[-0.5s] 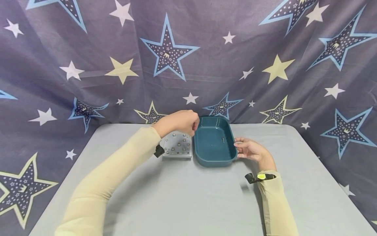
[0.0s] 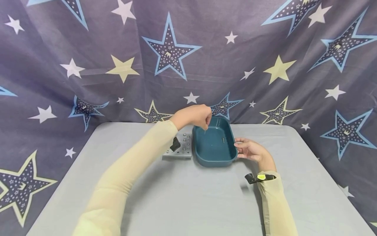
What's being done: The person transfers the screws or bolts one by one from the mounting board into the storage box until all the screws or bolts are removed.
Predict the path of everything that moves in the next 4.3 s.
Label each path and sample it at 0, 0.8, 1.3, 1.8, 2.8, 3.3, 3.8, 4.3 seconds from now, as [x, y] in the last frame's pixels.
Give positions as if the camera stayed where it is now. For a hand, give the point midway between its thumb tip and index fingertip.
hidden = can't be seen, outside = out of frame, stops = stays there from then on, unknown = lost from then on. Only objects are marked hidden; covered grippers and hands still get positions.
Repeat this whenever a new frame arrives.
small silver screw: [205, 132] [211, 132] [216, 134] [214, 137] [216, 143] stops
left hand: [201, 127] [206, 127] [209, 129] [209, 132] [211, 137] [212, 138] [214, 135] [213, 134]

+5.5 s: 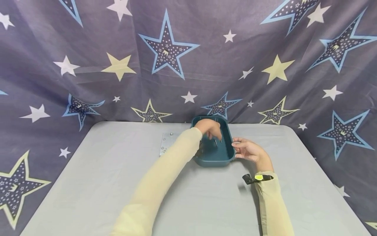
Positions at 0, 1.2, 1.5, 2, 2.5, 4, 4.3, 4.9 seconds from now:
left hand: [214, 137] [185, 130] [182, 130] [177, 134] [180, 137] [181, 144] stops

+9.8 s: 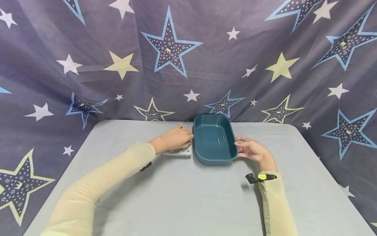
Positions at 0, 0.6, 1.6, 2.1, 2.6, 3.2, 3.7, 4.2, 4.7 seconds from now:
left hand: [187, 141] [186, 140] [185, 136] [190, 131] [199, 125] [210, 119] [217, 114] [218, 119] [216, 126]

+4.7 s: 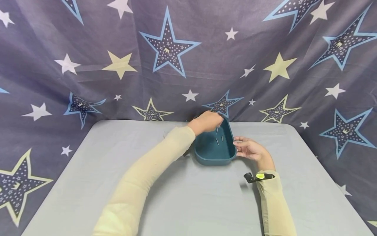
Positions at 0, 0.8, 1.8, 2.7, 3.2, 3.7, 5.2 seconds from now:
small silver screw: [217, 130] [213, 135] [213, 140] stops
left hand: [214, 126] [208, 128] [205, 133] [205, 133] [206, 133] [207, 130] [181, 128]

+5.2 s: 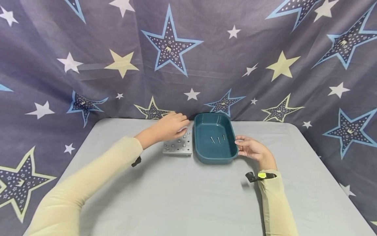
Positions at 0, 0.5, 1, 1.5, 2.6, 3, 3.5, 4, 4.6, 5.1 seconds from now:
left hand: [183, 127] [173, 136] [168, 143] [164, 146] [166, 147] [164, 148] stops

